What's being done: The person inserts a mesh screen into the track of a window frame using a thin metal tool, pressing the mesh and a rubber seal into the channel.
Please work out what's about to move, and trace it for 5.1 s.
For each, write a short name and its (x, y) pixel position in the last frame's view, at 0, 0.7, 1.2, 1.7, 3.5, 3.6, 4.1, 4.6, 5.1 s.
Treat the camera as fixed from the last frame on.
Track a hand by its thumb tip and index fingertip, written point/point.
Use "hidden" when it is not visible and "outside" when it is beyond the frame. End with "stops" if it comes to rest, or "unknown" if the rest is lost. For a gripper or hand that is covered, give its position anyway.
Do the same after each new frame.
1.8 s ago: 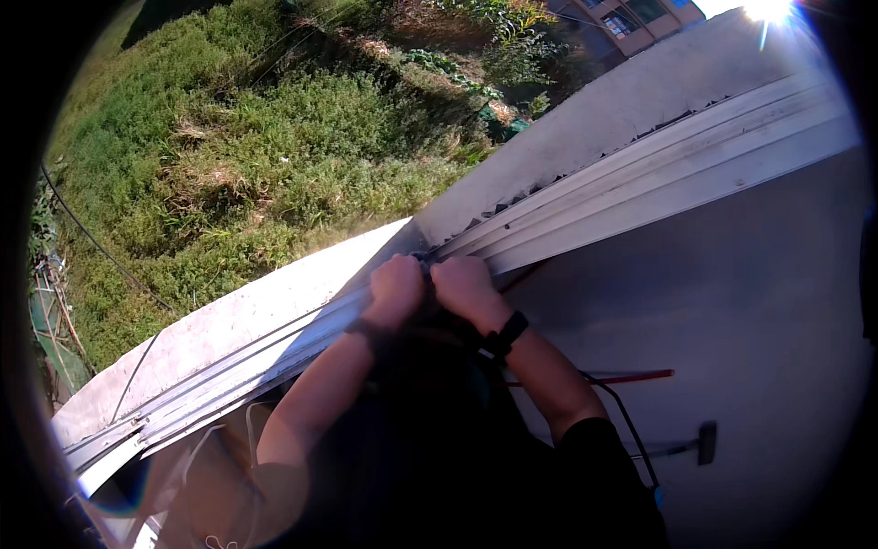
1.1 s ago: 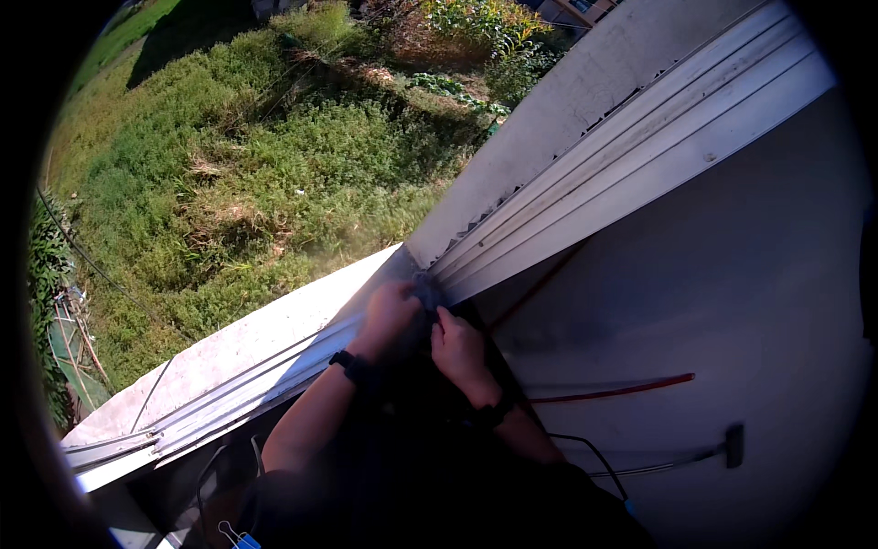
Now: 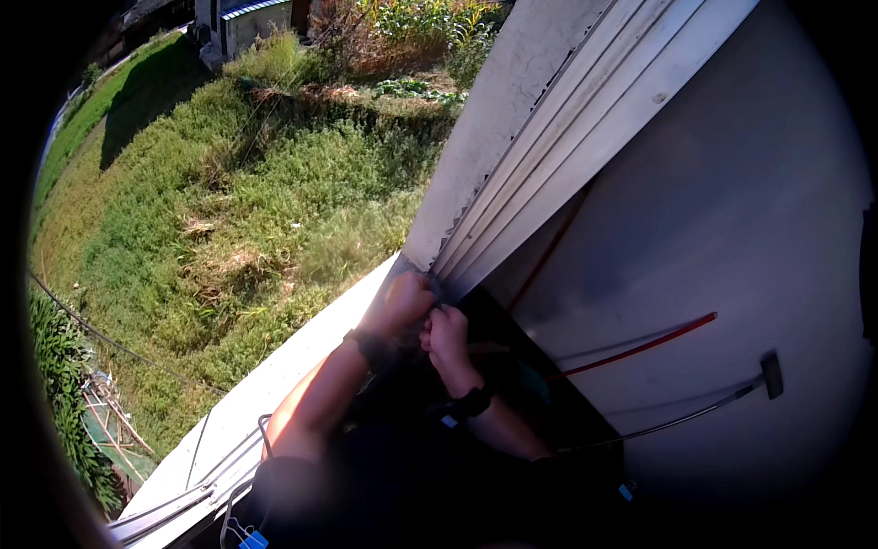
grey cleaning cloth: (434, 290) (440, 305) (442, 293) (445, 292) (451, 270) (452, 266) (465, 267) (479, 253) (555, 158)
red-handled screwdriver: (428, 320) (453, 318) (445, 320) (448, 307) (448, 296) (449, 294) (465, 301) (468, 282) (527, 193)
left hand: (428, 297)/(430, 293) (436, 300)/(436, 289) (435, 307)/(433, 303) (438, 318)/(437, 312) (436, 280)/(447, 259) (439, 278)/(450, 256) (453, 283)/(464, 254) (456, 257)/(470, 232) (524, 146)/(557, 122)
right hand: (431, 309)/(430, 316) (453, 311)/(446, 308) (448, 314)/(441, 315) (450, 299)/(442, 303) (443, 298)/(441, 310) (447, 296)/(444, 309) (462, 303)/(456, 295) (466, 282)/(453, 275) (519, 190)/(517, 167)

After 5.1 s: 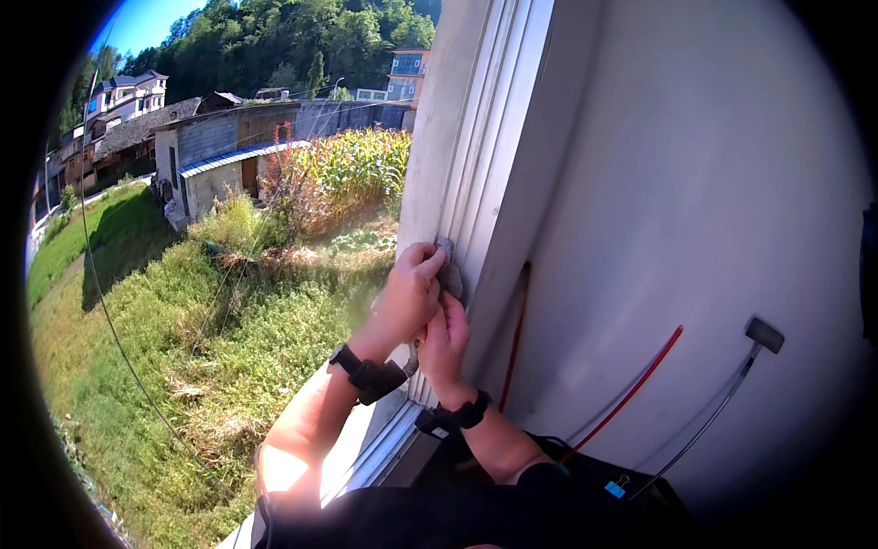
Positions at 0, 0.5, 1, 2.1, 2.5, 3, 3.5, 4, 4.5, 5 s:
grey cleaning cloth: (449, 273) (433, 178) (437, 237) (439, 401) (434, 425) (435, 412) (408, 460) (411, 450) (375, 440) (374, 442)
red-handled screwdriver: (440, 302) (469, 101) (479, 163) (466, 439) (488, 447) (497, 454) (519, 463) (484, 458) (470, 444) (432, 422)
left hand: (427, 273)/(443, 250) (410, 140)/(420, 145) (434, 197)/(435, 187) (428, 382)/(424, 370) (422, 396)/(418, 388) (414, 389)/(408, 388) (397, 434)/(394, 433) (398, 428)/(396, 416) (418, 414)/(417, 411) (419, 417)/(416, 412)
right hand: (433, 302)/(430, 288) (471, 94)/(458, 105) (481, 149)/(474, 160) (464, 444)/(458, 438) (487, 455)/(481, 447) (498, 465)/(493, 454) (518, 470)/(513, 461) (488, 469)/(483, 452) (476, 458)/(471, 439) (439, 431)/(435, 429)

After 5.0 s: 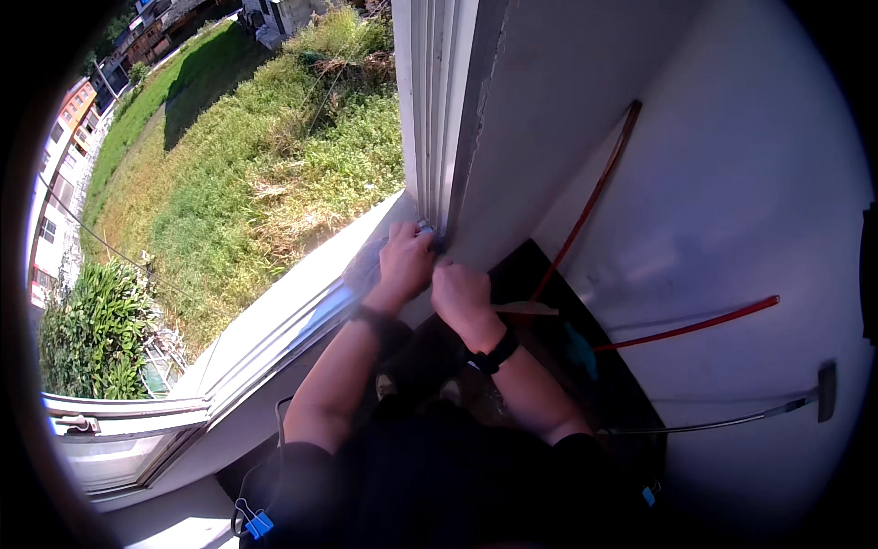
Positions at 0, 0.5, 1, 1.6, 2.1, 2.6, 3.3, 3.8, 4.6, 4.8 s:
grey cleaning cloth: (368, 268) (385, 270) (325, 323) (260, 377) (230, 401) (205, 434) (281, 444) (379, 344) (405, 293) (405, 295)
red-handled screwdriver: (442, 261) (440, 253) (372, 303) (294, 355) (249, 393) (272, 397) (310, 402) (422, 350) (458, 268) (452, 265)
left hand: (432, 250)/(431, 242) (443, 265)/(438, 261) (372, 325)/(368, 320) (290, 381)/(286, 376) (256, 412)/(249, 406) (216, 438)/(215, 437) (266, 430)/(263, 425) (365, 324)/(365, 313) (446, 257)/(443, 250) (448, 265)/(443, 260)
right hand: (445, 276)/(444, 272) (449, 266)/(454, 272) (384, 309)/(388, 310) (304, 358)/(301, 354) (259, 395)/(255, 391) (219, 434)/(221, 429) (318, 411)/(311, 397) (423, 360)/(422, 341) (463, 277)/(458, 268) (461, 274)/(455, 267)

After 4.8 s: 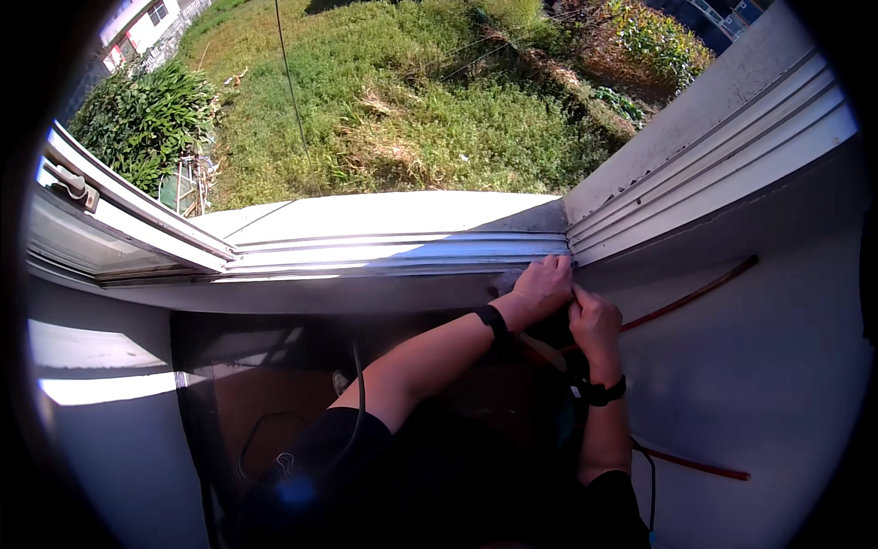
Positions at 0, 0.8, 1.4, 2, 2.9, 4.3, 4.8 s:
grey cleaning cloth: (506, 283) (384, 296) (339, 293) (414, 303) (425, 316) (302, 302) (229, 302)
red-handled screwdriver: (572, 287) (457, 269) (402, 263) (446, 281) (430, 269) (273, 275) (209, 279)
left hand: (562, 283)/(559, 276) (436, 285)/(434, 281) (324, 287)/(322, 284) (398, 276)/(398, 272) (397, 285)/(401, 283) (271, 288)/(277, 285) (209, 290)/(215, 286)
right hand: (576, 300)/(573, 291) (470, 279)/(463, 268) (413, 275)/(408, 263) (459, 297)/(451, 283) (443, 276)/(438, 270) (281, 281)/(281, 271) (211, 284)/(212, 276)

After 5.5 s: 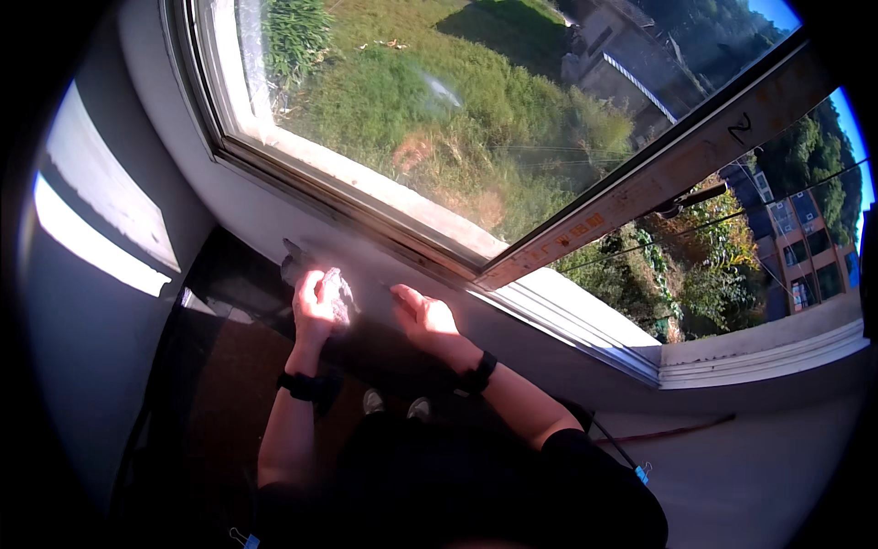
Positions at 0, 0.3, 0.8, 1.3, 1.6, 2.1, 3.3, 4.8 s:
grey cleaning cloth: (329, 292) (381, 342) (448, 358) (485, 364) (506, 337) (502, 326) (527, 337) (270, 212)
red-handled screwdriver: (397, 295) (448, 335) (512, 337) (536, 327) (540, 312) (533, 327) (555, 339) hidden
left hand: (321, 281)/(321, 276) (366, 312)/(371, 301) (413, 325)/(412, 317) (465, 368)/(464, 354) (489, 311)/(483, 312) (490, 302)/(480, 300) (508, 323)/(513, 318) (262, 195)/(260, 194)
right hand: (394, 310)/(395, 290) (441, 350)/(447, 341) (498, 349)/(501, 348) (524, 336)/(528, 340) (537, 320)/(540, 323) (540, 345)/(538, 331) (565, 352)/(559, 340) (284, 202)/(285, 194)

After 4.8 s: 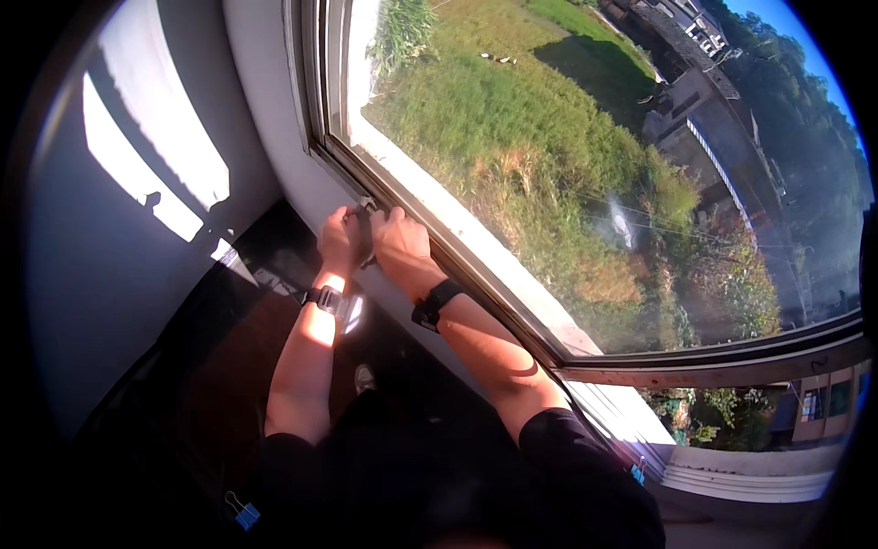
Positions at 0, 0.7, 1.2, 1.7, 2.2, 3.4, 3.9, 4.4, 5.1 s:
grey cleaning cloth: (364, 233) (448, 339) (478, 347) (479, 350) (475, 337) (413, 278) (343, 205) (383, 250) (336, 218)
red-handled screwdriver: hidden (513, 356) (505, 344) (507, 343) (495, 330) (422, 266) (411, 254) (400, 241) (362, 203)
left hand: (360, 213)/(356, 210) (440, 304)/(441, 297) (475, 319)/(469, 312) (473, 326)/(462, 317) (469, 316)/(464, 315) (403, 248)/(396, 256) (330, 175)/(328, 186) (373, 229)/(367, 228) (353, 190)/(345, 199)
right hand: (386, 232)/(388, 224) (516, 370)/(517, 354) (515, 360)/(511, 344) (524, 356)/(516, 343) (510, 347)/(500, 331) (434, 287)/(425, 265) (353, 201)/(348, 181) (409, 259)/(406, 242) (370, 217)/(371, 208)

